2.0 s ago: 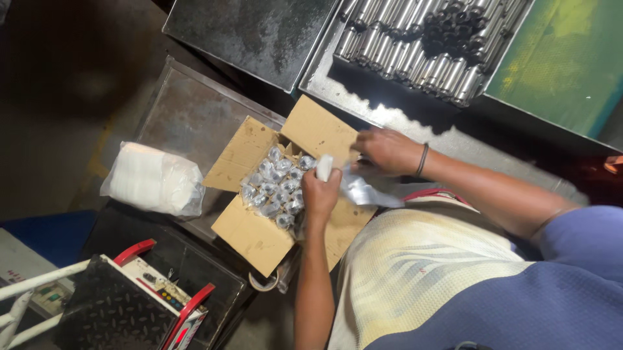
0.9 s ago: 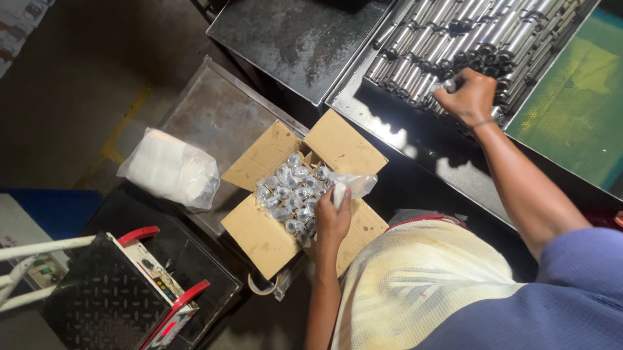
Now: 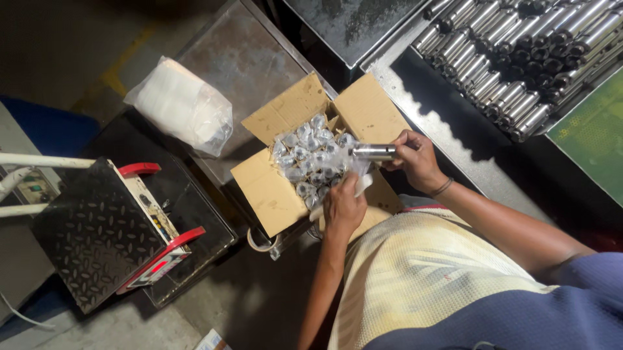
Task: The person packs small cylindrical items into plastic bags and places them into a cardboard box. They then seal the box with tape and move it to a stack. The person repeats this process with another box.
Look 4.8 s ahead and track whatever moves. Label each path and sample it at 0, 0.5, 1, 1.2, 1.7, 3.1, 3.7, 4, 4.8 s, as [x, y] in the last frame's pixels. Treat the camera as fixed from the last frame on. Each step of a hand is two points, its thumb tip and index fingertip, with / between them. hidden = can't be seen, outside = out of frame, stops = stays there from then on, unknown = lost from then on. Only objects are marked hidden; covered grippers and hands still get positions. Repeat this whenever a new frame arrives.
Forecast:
white cardboard box with brown inner flaps: [319, 160] [319, 160] [319, 160] [319, 160] [319, 160] [319, 160] [319, 160] [319, 160] [323, 192]
folded white bundle of plastic bags: [360, 185] [325, 210] [331, 216] [334, 199] [325, 161] [347, 165] [298, 241] [314, 241] [263, 210]
shiny steel cylinder: [375, 153] [356, 157] [336, 125] hidden hidden hidden hidden hidden hidden
shiny steel cylinder: hidden hidden hidden hidden hidden [380, 158] [369, 117] hidden hidden
small clear plastic bag: [347, 161] [350, 155] [336, 126] hidden hidden hidden hidden hidden hidden
small clear plastic bag: hidden hidden hidden hidden [397, 167] [364, 142] [350, 112] hidden hidden
left hand: [358, 186]/[357, 179] [321, 181]/[327, 186] [331, 198]/[333, 190] [326, 187]/[328, 176] [345, 162]/[345, 166] [362, 161]/[362, 161] [304, 216]/[308, 220] [326, 241]/[315, 241] [300, 212]/[257, 208]
right hand: [391, 151]/[391, 149] [356, 149]/[352, 141] [340, 139]/[330, 136] [339, 170]/[334, 159] [383, 155]/[393, 162] [403, 159]/[393, 155] [374, 136]/[378, 112] [374, 109]/[373, 110] [346, 149]/[354, 122]

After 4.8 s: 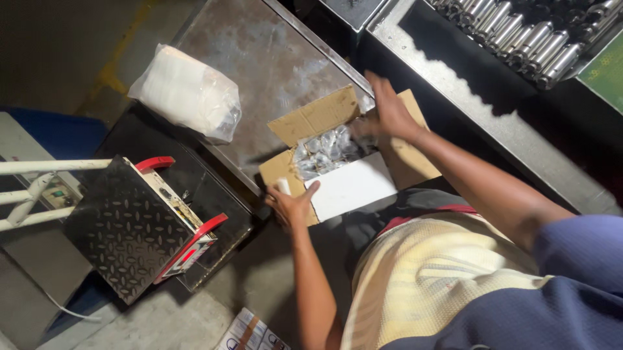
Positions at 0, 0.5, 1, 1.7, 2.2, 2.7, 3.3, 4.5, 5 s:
roll of brown packing tape: [285, 216] [285, 216] [285, 216] [301, 201] [337, 132] [343, 160] [342, 160] [343, 163] [327, 155]
folded white bundle of plastic bags: [282, 190] [316, 196] [337, 205] [332, 209] [329, 208] [328, 205] [327, 204] [330, 208] [328, 198]
left hand: [320, 187]/[276, 188] [332, 172]/[315, 151] [363, 179]/[346, 153] [354, 159]/[344, 148] [350, 166]/[337, 160] [363, 172]/[347, 163] [359, 175]/[350, 170] [370, 173]/[347, 168] [354, 160]/[336, 170]
right hand: [361, 117]/[367, 88] [364, 176]/[359, 150] [342, 175]/[316, 153] [324, 202]/[318, 195] [327, 143]/[318, 142] [359, 156]/[350, 146] [362, 161]/[358, 154] [352, 157]/[344, 148] [317, 141]/[328, 130]

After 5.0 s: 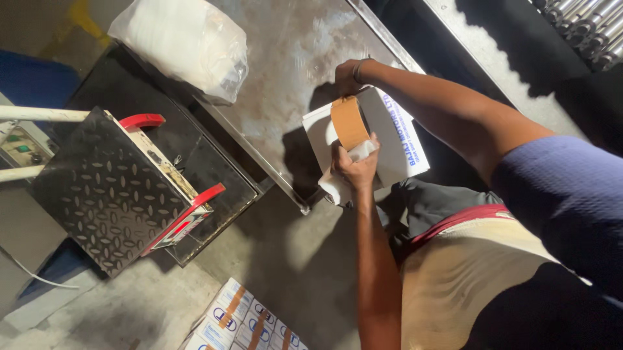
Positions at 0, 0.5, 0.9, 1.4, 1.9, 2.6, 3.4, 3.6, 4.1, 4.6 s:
white cardboard box with brown inner flaps: [366, 139] [361, 147] [359, 145] [362, 140] [362, 140] [365, 140] [290, 162] [176, 183] [153, 167] [150, 181]
roll of brown packing tape: [350, 123] [395, 217] [377, 200] [305, 187] [302, 179] stops
folded white bundle of plastic bags: [343, 173] [391, 235] [355, 230] [319, 226] [335, 241] [338, 204] [250, 250] [224, 263] [250, 278] [104, 227]
left hand: [377, 133]/[355, 142] [397, 200]/[366, 197] [382, 181]/[367, 179] [328, 211]/[313, 200] [344, 229]/[339, 223] [348, 191]/[348, 192] [295, 226]/[291, 225] [190, 233]/[177, 237] [228, 253]/[227, 251] [111, 215]/[115, 209]
right hand: [332, 108]/[345, 96] [303, 121]/[326, 111] [324, 116]/[326, 107] [379, 166]/[372, 161] [389, 191]/[390, 186] [414, 152]/[410, 149] [251, 88]/[248, 101] [120, 146]/[115, 127] [199, 117]/[204, 121] [83, 120]/[94, 123]

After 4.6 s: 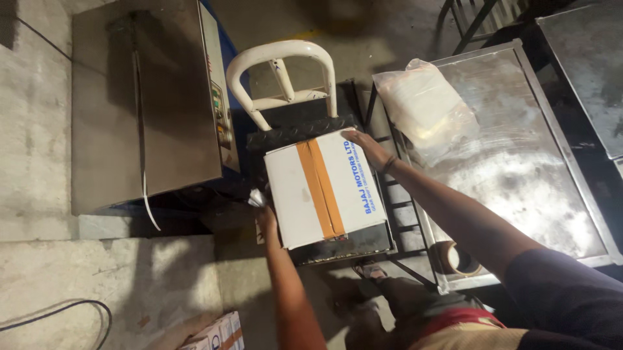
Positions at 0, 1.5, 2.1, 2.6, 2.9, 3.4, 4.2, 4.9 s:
white cardboard box with brown inner flaps: [324, 188] outside outside outside outside outside hidden hidden
folded white bundle of plastic bags: [258, 199] outside outside outside outside hidden hidden outside
left hand: [274, 194]/[273, 191] outside outside outside outside outside outside outside
right hand: [346, 122]/[333, 125] outside outside outside outside outside outside outside

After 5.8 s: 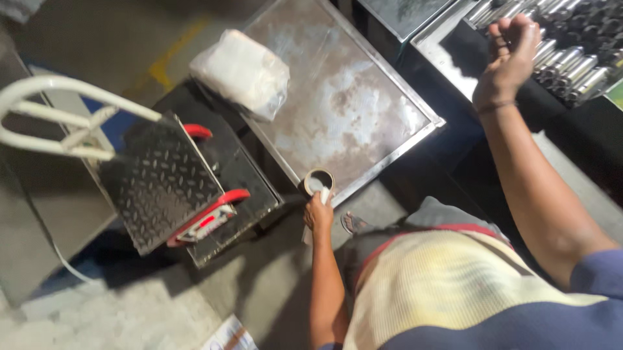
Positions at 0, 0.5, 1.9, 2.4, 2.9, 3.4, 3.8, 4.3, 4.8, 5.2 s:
open cardboard box with dividers: hidden hidden hidden [342, 79] [339, 95] [346, 110] [368, 123] [373, 123] [368, 118] [379, 107]
folded white bundle of plastic bags: [317, 209] [332, 215] [325, 215] [331, 221] [319, 152] [316, 176] [344, 172] [354, 182] [368, 167] [387, 148]
left hand: [331, 193]/[321, 190] [339, 206]/[319, 198] [334, 208]/[311, 200] [339, 211]/[330, 206] [328, 144]/[307, 130] [337, 166]/[303, 143] [372, 175]/[335, 158] [351, 158]/[347, 150] [367, 151]/[373, 148] [381, 128]/[384, 123]
right hand: [435, 74]/[410, 77] [455, 101]/[453, 99] [419, 178]/[409, 176] [396, 106]/[395, 98] [381, 141]/[369, 102] [400, 143]/[391, 130] [426, 147]/[419, 136] [412, 106]/[388, 85] [399, 101]/[396, 98] [412, 102]/[412, 103]

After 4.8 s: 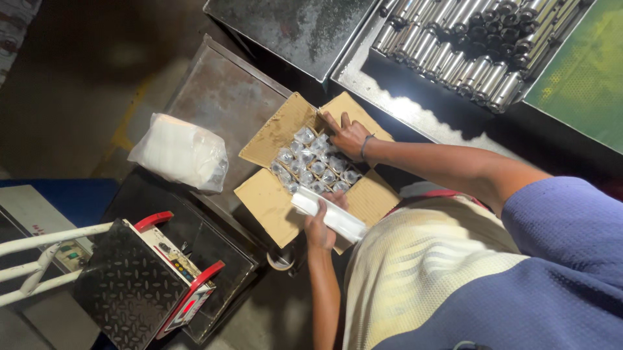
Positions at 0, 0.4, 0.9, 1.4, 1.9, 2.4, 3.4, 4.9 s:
folded white bundle of plastic bags: [328, 214] [341, 190] [320, 165] [329, 161] [344, 176] [335, 165] [327, 186] [342, 214]
shiny steel cylinder: hidden hidden hidden [450, 69] [368, 156] hidden hidden hidden
small clear plastic bag: hidden [347, 162] [343, 167] [352, 154] [368, 163] hidden hidden hidden
small clear plastic bag: hidden hidden hidden hidden hidden hidden [364, 168] [360, 181]
left hand: [322, 200]/[328, 193] [330, 173]/[332, 165] [336, 165]/[323, 170] [343, 153]/[339, 163] [343, 155]/[350, 156] [349, 175]/[339, 174] [334, 164]/[333, 164] [330, 185]/[336, 189]
right hand: [338, 143]/[335, 138] [345, 152]/[347, 151] [412, 123]/[403, 99] [433, 86]/[441, 77] [372, 144]/[358, 150] [366, 162]/[357, 156] [367, 153]/[366, 147] [367, 175]/[361, 168]

